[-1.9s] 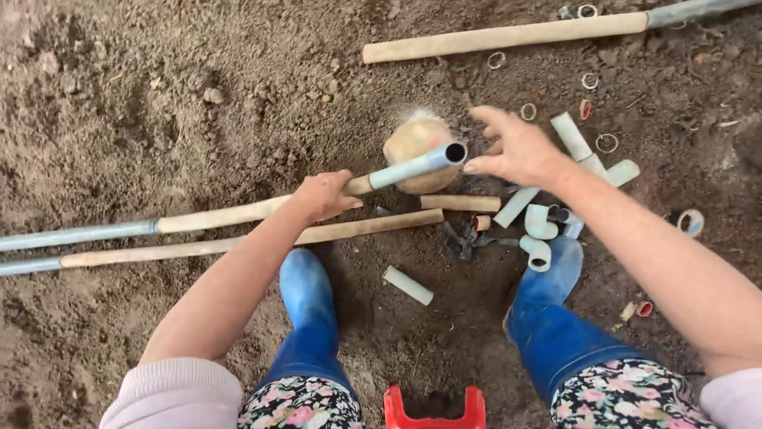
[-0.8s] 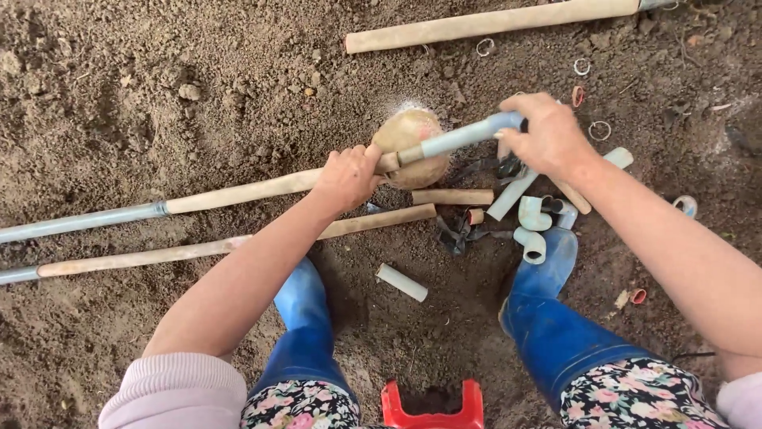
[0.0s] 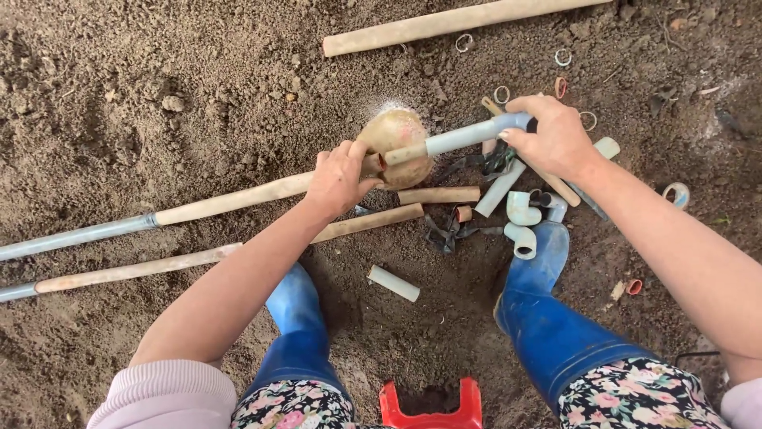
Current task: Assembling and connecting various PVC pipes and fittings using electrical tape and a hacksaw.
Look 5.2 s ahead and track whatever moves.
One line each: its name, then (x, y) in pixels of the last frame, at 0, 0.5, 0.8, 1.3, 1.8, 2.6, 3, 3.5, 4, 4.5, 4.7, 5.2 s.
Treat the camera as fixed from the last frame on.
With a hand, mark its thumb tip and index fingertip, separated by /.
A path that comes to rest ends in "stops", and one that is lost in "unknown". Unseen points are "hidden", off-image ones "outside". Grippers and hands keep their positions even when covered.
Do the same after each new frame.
gray pipe with blue elbow: (476, 133) (466, 133) (466, 132) (463, 134) (488, 126) (553, 99) stops
short thin tan pipe: (413, 151) (405, 153) (405, 152) (401, 154) (415, 150) (408, 153) (410, 154) (412, 154) (413, 155) (475, 167) (472, 165) (472, 161)
left hand: (380, 185)/(368, 155) (377, 179)/(367, 159) (380, 174)/(370, 156) (396, 173)/(391, 150) (394, 171)/(390, 150) (393, 173)/(389, 152) (371, 183)/(365, 157) (380, 174)/(374, 155) (382, 178)/(376, 155) stops
right hand: (506, 130)/(508, 103) (497, 130)/(498, 102) (500, 130)/(501, 101) (494, 132)/(494, 103) (515, 124)/(522, 98) (435, 169)/(419, 136) (434, 158)/(414, 133) (426, 162)/(409, 140) (424, 161)/(415, 144) (481, 183)/(478, 165) (481, 173)/(484, 158) (452, 219)/(461, 192)

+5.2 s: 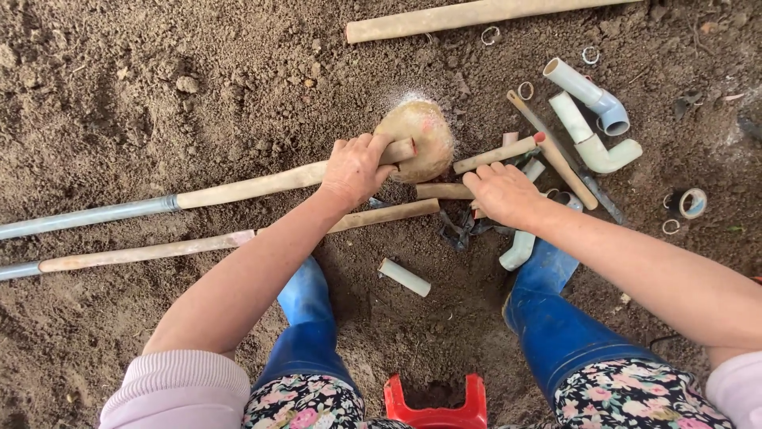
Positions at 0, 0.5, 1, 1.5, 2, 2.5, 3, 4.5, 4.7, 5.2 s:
short brownish pipe: (456, 191) (458, 184) (537, 128) (515, 175) (482, 177) (490, 175) (559, 162) stops
short thick tan pipe: (566, 170) (566, 170) (566, 170) (566, 170) (566, 170) (584, 166) (597, 163) (518, 170) (523, 169) (534, 161)
left hand: (392, 171)/(387, 143) (396, 170)/(392, 146) (376, 216)/(369, 196) (354, 221)/(352, 211) (373, 218)/(376, 201) (371, 222)/(375, 201) (358, 223)/(357, 206) (419, 185)/(418, 157) (424, 183)/(417, 163) (423, 180)/(417, 152)
right hand: (466, 213)/(477, 187) (479, 193)/(476, 174) (540, 119)/(540, 116) (510, 171)/(513, 170) (500, 167)/(506, 167) (509, 146)/(508, 141) (547, 173)/(562, 156) (432, 184)/(435, 156) (433, 184)/(437, 161) (437, 174)/(438, 143)

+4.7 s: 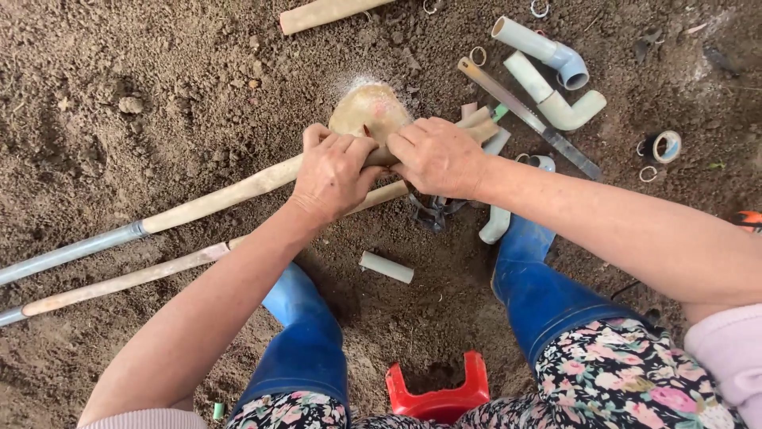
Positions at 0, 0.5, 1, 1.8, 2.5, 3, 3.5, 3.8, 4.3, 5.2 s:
short thick tan pipe: (407, 151) (411, 141) (420, 128) (422, 113) (430, 126) (429, 119) (420, 124) (421, 123) (428, 128) (446, 111)
left hand: (384, 169)/(373, 149) (384, 166)/(372, 138) (361, 163)/(351, 131) (362, 140)/(347, 120) (380, 147)/(366, 138) (367, 148)/(353, 137) (383, 154)/(370, 136) (388, 150)/(374, 141) (373, 160)/(362, 132) (342, 164)/(339, 134)
right hand: (394, 169)/(394, 144) (395, 158)/(390, 125) (401, 150)/(397, 117) (399, 135)/(401, 106) (411, 140)/(401, 133) (425, 123)/(423, 119) (395, 131)/(387, 122) (395, 130)/(396, 133) (396, 148)/(395, 128) (427, 138)/(415, 125)

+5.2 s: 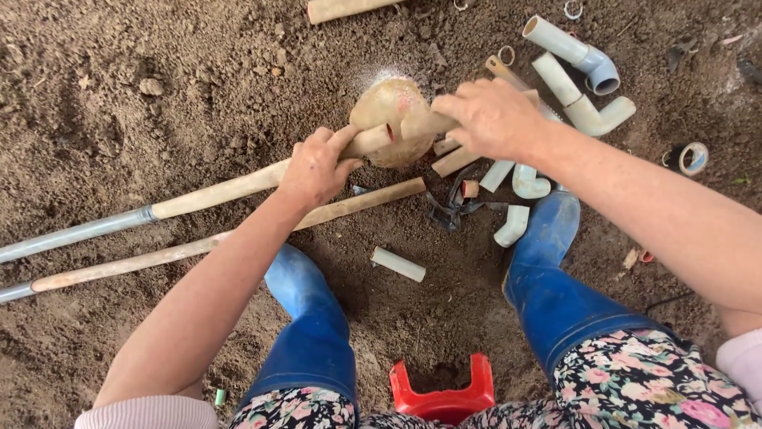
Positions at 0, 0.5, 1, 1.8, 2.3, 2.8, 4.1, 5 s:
long thick tan pipe with blue section: (166, 209) (172, 208) (179, 204) (178, 202) (183, 203) (182, 203) (167, 212) (181, 200)
short thin tan pipe: (449, 145) (449, 145) (471, 132) (475, 102) (484, 115) stops
short brownish pipe: (458, 158) (458, 158) (458, 158) (458, 158) (488, 153) (519, 123) stops
short thick tan pipe: (470, 113) (531, 84) (534, 78) stops
short pale gray pipe: (498, 173) (498, 173) (498, 173) (498, 173) (498, 173) (504, 168) (454, 121) (459, 169)
left hand: (361, 161)/(360, 130) (360, 166)/(363, 130) (356, 161)/(353, 126) (359, 169)/(358, 131) (366, 164)/(359, 121) (363, 165)/(357, 123) (364, 162)/(362, 134) (342, 163)/(335, 130)
right hand: (449, 140)/(437, 126) (504, 99)/(496, 85) (492, 136)/(488, 122) (516, 114)/(496, 103) (494, 173)/(492, 155) (498, 181)/(501, 169) (449, 141)/(439, 112) (533, 172)/(544, 167)

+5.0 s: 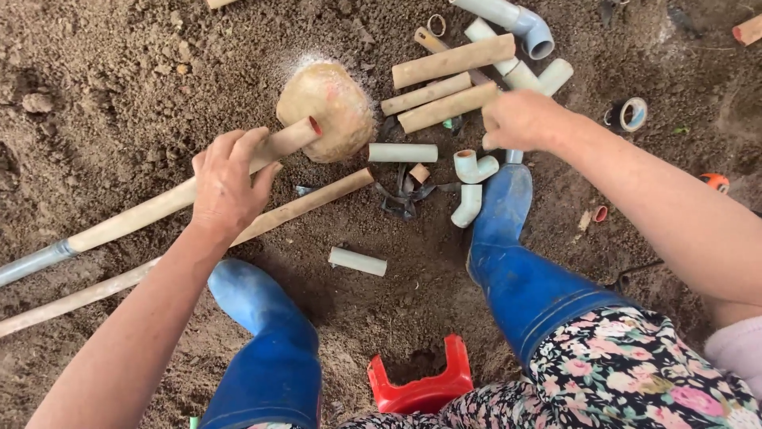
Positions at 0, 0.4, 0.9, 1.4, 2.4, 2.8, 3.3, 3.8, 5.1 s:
long thick tan pipe with blue section: (86, 238) (96, 237) (87, 238) (80, 239) (82, 241) (78, 240) (60, 249) (49, 234) (44, 233)
gray pipe with blue elbow: (508, 15) (508, 15) (508, 15) (508, 15) (508, 15) (495, 9) outside outside (295, 168)
white PVC elbow with brown insert: (472, 169) (467, 169) (434, 122) (428, 142) stops
hacksaw blade with black handle: (476, 76) (476, 76) (476, 76) (476, 76) (496, 80) (546, 5) outside outside (541, 53)
left hand: (277, 166)/(263, 130) (292, 166)/(279, 138) (284, 168)/(277, 142) (278, 171)/(271, 145) (275, 173)/(267, 148) (273, 169)/(266, 147) (268, 176)/(252, 141) (214, 163)/(204, 135) (315, 177)/(300, 144)
right hand: (482, 148)/(493, 141) (460, 183)/(467, 154) (432, 125)/(450, 118) (520, 81)/(528, 100) (514, 105)/(516, 113) (541, 9)/outside (464, 14)/(477, 0) outside (506, 52)/(504, 57)

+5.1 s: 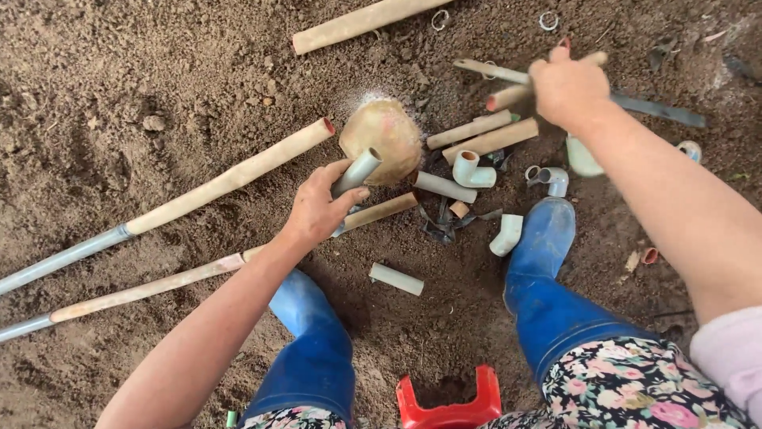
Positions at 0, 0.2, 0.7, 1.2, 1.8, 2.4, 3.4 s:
gray pipe with blue elbow: (350, 181) (344, 179) (355, 169) (350, 171) (347, 174) (350, 174) (373, 153)
short thin tan pipe: (469, 130) (469, 130) (469, 130) (481, 134) (573, 84) (573, 94) (573, 94)
short brownish pipe: (491, 141) (491, 141) (491, 141) (484, 147) (559, 95) (574, 105) (574, 105)
hacksaw blade with black handle: (580, 93) (564, 77) (515, 94) (517, 94) (517, 94) (509, 90) (457, 122)
left hand: (365, 192)/(354, 163) (358, 192)/(350, 169) (366, 181)/(360, 146) (364, 185)/(355, 152) (359, 188)/(350, 155) (361, 188)/(351, 156) (386, 167)/(378, 129)
right hand: (547, 91)/(545, 96) (552, 90)/(545, 63) (513, 90)/(521, 66) (502, 155)/(497, 139) (554, 133)/(573, 110) (542, 145)/(550, 136) (490, 152)/(482, 129)

